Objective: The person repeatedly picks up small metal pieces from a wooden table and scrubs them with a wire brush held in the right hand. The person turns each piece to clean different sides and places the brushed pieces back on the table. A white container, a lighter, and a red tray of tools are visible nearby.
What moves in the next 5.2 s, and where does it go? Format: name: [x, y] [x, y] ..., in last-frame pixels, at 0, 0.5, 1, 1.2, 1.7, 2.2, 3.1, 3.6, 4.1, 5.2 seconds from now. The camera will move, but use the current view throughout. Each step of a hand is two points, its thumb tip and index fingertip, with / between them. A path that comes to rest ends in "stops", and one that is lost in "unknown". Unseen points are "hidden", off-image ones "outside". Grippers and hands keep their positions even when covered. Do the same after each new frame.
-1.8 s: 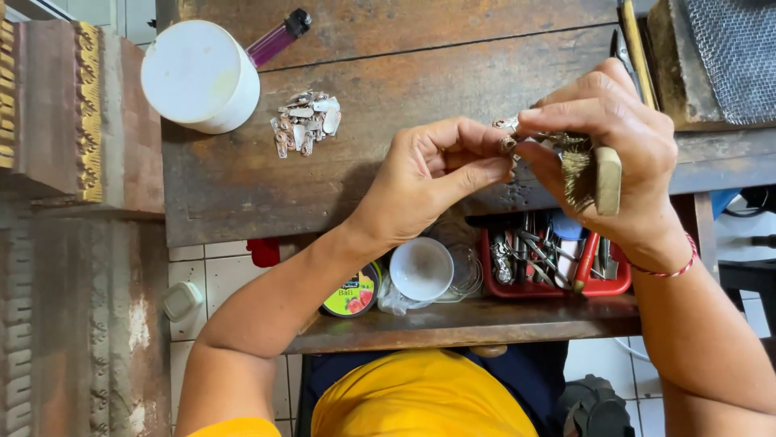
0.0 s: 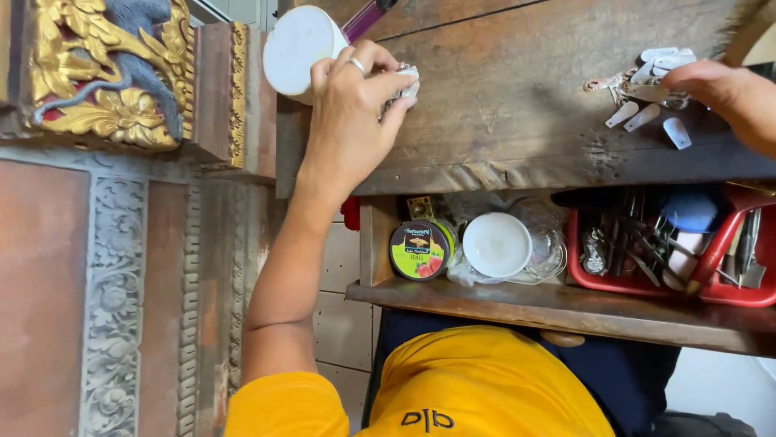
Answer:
wooden-handled wire brush: [749, 34] [744, 38] [717, 42] [604, 143] [695, 50] [643, 142] [754, 0] [774, 12] [705, 29] [636, 164]
small metal piece: hidden hidden [458, 52] [485, 60] [570, 84] [559, 108] [604, 64] hidden hidden hidden
left hand: [409, 91]/[412, 83] [404, 95]/[406, 91] [443, 46]/[453, 50] [556, 83]/[565, 86] [550, 75]/[560, 80] [552, 96]/[568, 112] [581, 77]/[603, 64] [395, 51]/[407, 43] [413, 50]/[413, 56] [562, 116]/[577, 114]
right hand: [690, 82]/[663, 83] [688, 87]/[648, 82] [633, 108]/outside [554, 213]/[568, 74] [633, 108]/outside [563, 111]/[582, 74] [685, 51]/outside [753, 55]/[735, 47] [649, 68]/outside [573, 121]/[579, 100]

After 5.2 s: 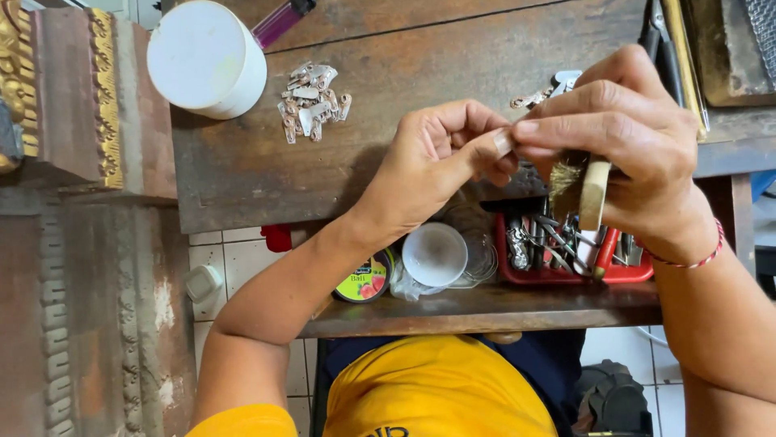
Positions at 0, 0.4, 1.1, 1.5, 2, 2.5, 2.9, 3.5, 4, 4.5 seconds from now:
wooden-handled wire brush: [582, 188] [597, 166] [566, 128] [659, 61] [532, 161] [533, 124] [553, 131] [507, 206] [532, 181] [568, 191]
small metal piece: [509, 137] [513, 120] [518, 133] [529, 88] hidden hidden hidden hidden hidden hidden
small metal piece: hidden hidden hidden hidden hidden hidden [396, 103] [444, 117] [493, 132] [492, 147]
left hand: [509, 142]/[519, 139] [504, 136]/[513, 133] [506, 138]/[512, 140] [518, 94]/[523, 103] [283, 27]/outside [329, 125]/[336, 98] [408, 112]/[403, 102] [498, 165]/[512, 165] [478, 141]/[494, 123] [485, 149]/[492, 151]
right hand: [523, 148]/[527, 129] [517, 135]/[538, 103] [535, 195]/[516, 91] [604, 109]/outside [524, 116]/[494, 97] [535, 89]/[508, 70] [541, 102]/[525, 55] [516, 245]/[473, 149] [513, 244]/[494, 154] [506, 150]/[507, 137]

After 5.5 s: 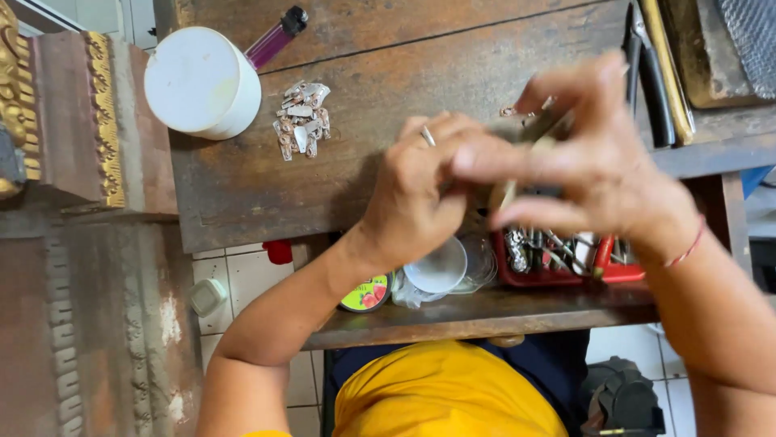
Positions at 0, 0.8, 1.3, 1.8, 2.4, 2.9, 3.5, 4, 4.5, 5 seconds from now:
wooden-handled wire brush: [527, 158] [555, 134] [568, 122] [564, 122] [602, 127] [560, 116] [621, 182] [532, 212] [610, 97] [636, 143]
small metal piece: hidden hidden hidden [358, 102] [494, 139] [507, 148] [508, 156] [503, 152] [516, 147] hidden
left hand: [504, 172]/[499, 160] [272, 109]/[289, 81] [308, 136]/[313, 126] [351, 105]/[366, 94] [490, 148]/[461, 125] [497, 162]/[455, 133] [482, 155]/[485, 124] [489, 163]/[508, 162] [503, 147]/[505, 144] [333, 81]/[338, 85]

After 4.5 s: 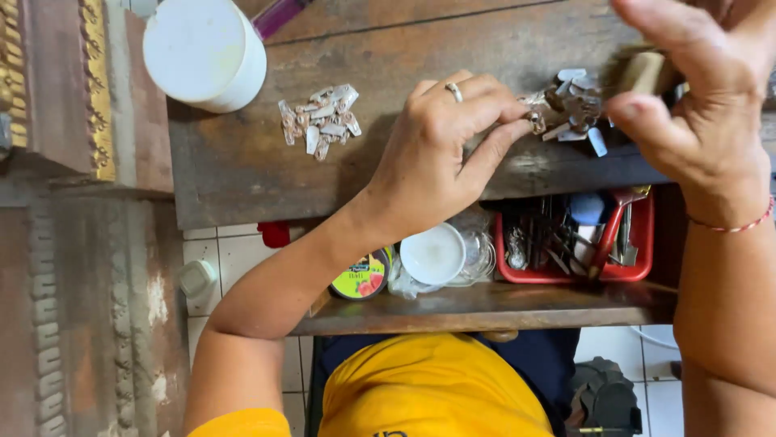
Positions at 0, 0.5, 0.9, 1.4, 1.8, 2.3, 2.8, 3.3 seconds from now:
wooden-handled wire brush: [637, 75] [655, 129] [656, 125] [684, 115] [693, 82] [544, 126] [625, 188] [565, 194]
small metal piece: hidden hidden hidden hidden [493, 93] [510, 140] [521, 143] [503, 122]
left hand: [522, 121]/[523, 119] [348, 38]/[354, 43] [337, 91]/[335, 90] [417, 49]/[423, 49] [486, 118]/[489, 70] [502, 154]/[511, 140] [513, 165]/[516, 156] [497, 139]/[506, 125]
right hand: [610, 114]/[612, 17] [696, 75]/[684, 69] [735, 84]/[619, 59] outside/[612, 74] outside/[653, 12] [524, 177]/[526, 105] [541, 151]/[564, 126] [511, 147]/[524, 130]

